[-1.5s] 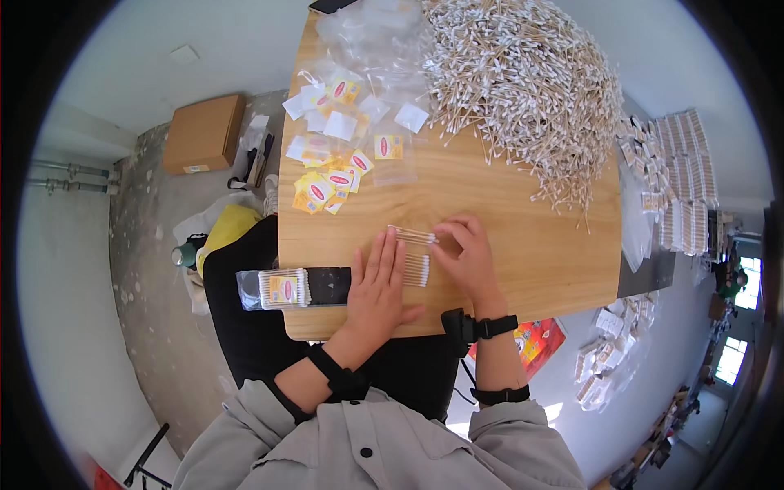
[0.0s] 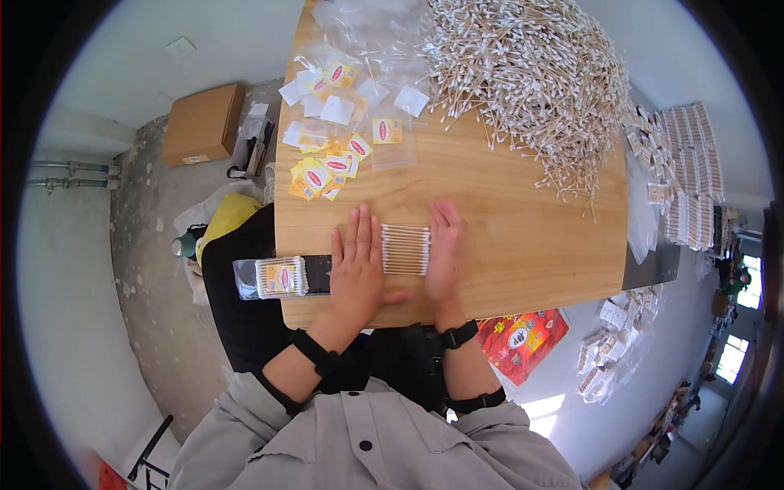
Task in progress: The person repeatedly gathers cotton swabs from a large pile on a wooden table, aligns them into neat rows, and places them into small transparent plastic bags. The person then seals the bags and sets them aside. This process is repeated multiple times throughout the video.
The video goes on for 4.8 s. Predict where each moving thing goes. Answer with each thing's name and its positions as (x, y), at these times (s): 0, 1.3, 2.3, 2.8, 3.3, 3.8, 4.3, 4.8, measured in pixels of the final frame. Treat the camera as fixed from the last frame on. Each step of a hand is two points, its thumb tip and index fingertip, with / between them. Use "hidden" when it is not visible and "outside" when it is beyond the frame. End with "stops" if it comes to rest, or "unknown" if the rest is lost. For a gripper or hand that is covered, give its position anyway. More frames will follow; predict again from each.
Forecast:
labelled clear bag of cotton swabs: (274, 278) (274, 278) (274, 278) (274, 278) (284, 271) (280, 270) (280, 260) (290, 262)
row of aligned cotton swabs: (405, 251) (402, 257) (349, 267) (350, 266) (339, 264) (347, 268) (331, 265) (336, 268)
pair of loose cotton swabs: (405, 227) (426, 200) stops
left hand: (405, 295)/(370, 216) (405, 288)/(385, 229) (368, 299)/(335, 245) (372, 310)/(341, 252) (289, 280)/(252, 245) (369, 306)/(336, 252) (244, 258)/(228, 247) (255, 248)/(269, 253)
right hand: (457, 227)/(446, 203) (427, 239)/(420, 215) (372, 236)/(374, 207) (374, 231)/(375, 206) (366, 229)/(368, 205) (370, 237)/(368, 207) (357, 228)/(359, 205) (362, 234)/(365, 210)

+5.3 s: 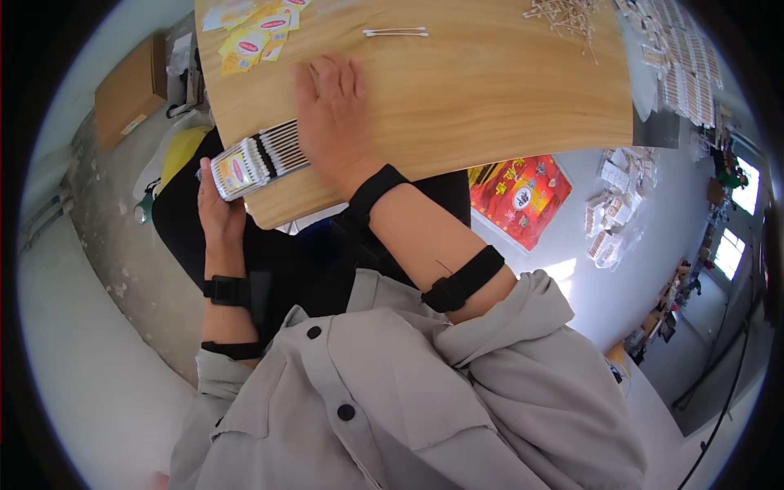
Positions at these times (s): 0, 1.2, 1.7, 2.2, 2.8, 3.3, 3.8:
labelled clear bag of cotton swabs: (236, 170) (243, 165) (258, 163) (259, 161) (263, 155) (268, 157) (268, 159)
left hand: (205, 161)/(227, 154) (253, 164)/(207, 128) (213, 156)/(230, 154) (208, 157)/(224, 162) (210, 153)/(227, 156) (212, 155)/(231, 159) (203, 160)/(223, 161)
right hand: (303, 100)/(301, 69) (310, 95)/(302, 66) (312, 93)/(301, 65) (286, 103)/(277, 74) (307, 108)/(309, 82) (284, 122)/(284, 93) (278, 111)/(274, 84)

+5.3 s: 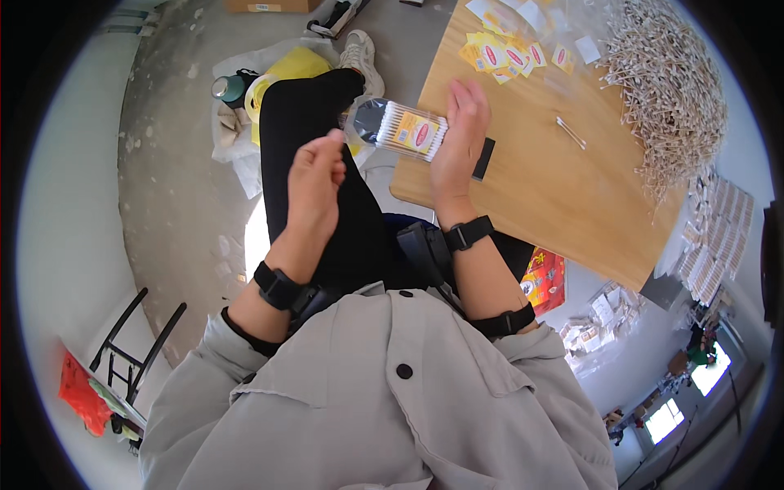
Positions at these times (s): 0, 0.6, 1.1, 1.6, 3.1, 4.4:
labelled clear bag of cotton swabs: (408, 130) (396, 127) (360, 118) (291, 138) (390, 112) (497, 162)
left hand: (337, 134)/(340, 139) (405, 123)/(401, 119) (385, 122)/(386, 116) (269, 120)/(299, 119) (388, 102)/(405, 93) (477, 162)/(482, 150)
right hand: (466, 112)/(454, 90) (453, 105)/(449, 80) (397, 95)/(407, 61) (324, 112)/(312, 86) (414, 156)/(430, 141) (516, 175)/(523, 169)

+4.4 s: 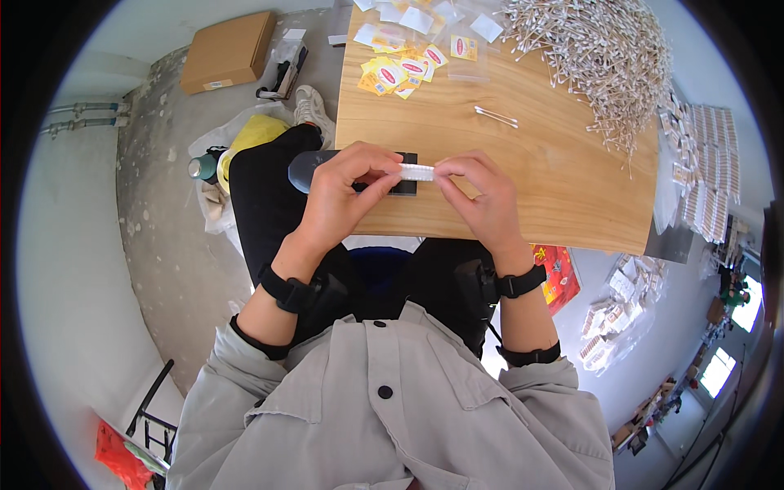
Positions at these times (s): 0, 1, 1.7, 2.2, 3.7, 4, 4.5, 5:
labelled clear bag of cotton swabs: (414, 173) (407, 174) (399, 189) (399, 179) (400, 176) (402, 182) (401, 183) (394, 175)
left hand: (395, 179)/(395, 166) (404, 177)/(399, 170) (394, 172)/(396, 174) (378, 168)/(393, 169) (391, 171)/(391, 168) (396, 181)/(396, 173) (396, 167)/(395, 171) (366, 156)/(379, 165)
right hand: (439, 178)/(442, 169) (420, 171)/(421, 164) (419, 169)/(402, 176) (422, 156)/(400, 167) (410, 171)/(406, 168) (411, 178)/(406, 173) (425, 166)/(404, 172) (427, 153)/(399, 165)

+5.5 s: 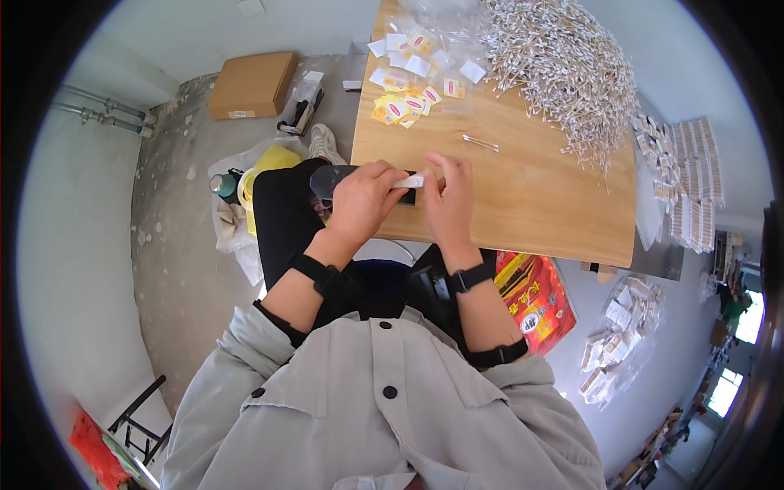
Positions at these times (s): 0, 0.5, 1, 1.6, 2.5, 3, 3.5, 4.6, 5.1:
labelled clear bag of cotton swabs: (408, 183) (403, 184) (408, 173) (451, 231) (453, 225) (415, 205) hidden hidden hidden
empty clear zip bag: (457, 103) (457, 103) (457, 103) (457, 103) (457, 103) (457, 103) (457, 103) (457, 103) (470, 116)
left hand: (404, 191)/(402, 176) (400, 191)/(402, 177) (396, 183)/(391, 167) (480, 233)/(478, 196) (471, 235)/(480, 204) (436, 222)/(427, 184) (378, 206)/(372, 190) (358, 194)/(362, 191) (373, 184)/(375, 178)
right hand: (428, 167)/(428, 161) (415, 189)/(417, 184) (421, 175)/(420, 171) (460, 211)/(435, 200) (449, 223)/(430, 200) (424, 225)/(418, 208) (666, 222)/(660, 219) (482, 91)/(490, 88) (473, 121)/(477, 116)

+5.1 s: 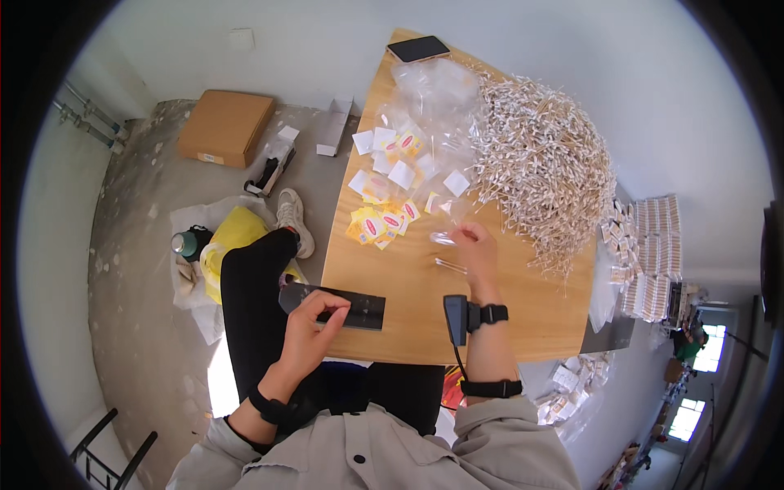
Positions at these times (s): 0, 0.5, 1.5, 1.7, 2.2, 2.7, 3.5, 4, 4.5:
empty clear zip bag: (443, 224) (370, 306) (356, 323) (352, 326) (346, 307) (355, 327) (337, 339) (274, 296) (300, 296)
left hand: (343, 312)/(345, 305) (359, 306)/(362, 302) (360, 346)/(360, 297) (363, 344)/(355, 293) (353, 322)/(347, 324) (359, 345)/(353, 314) (339, 362)/(346, 320) (274, 313)/(277, 277) (294, 312)/(303, 276)
right hand: (446, 235)/(451, 227) (389, 315)/(387, 311) (364, 319)/(356, 317) (361, 322)/(358, 321) (357, 328)/(361, 324) (362, 323)/(359, 323) (339, 332)/(338, 334) (371, 302)/(365, 301) (374, 301)/(366, 301)

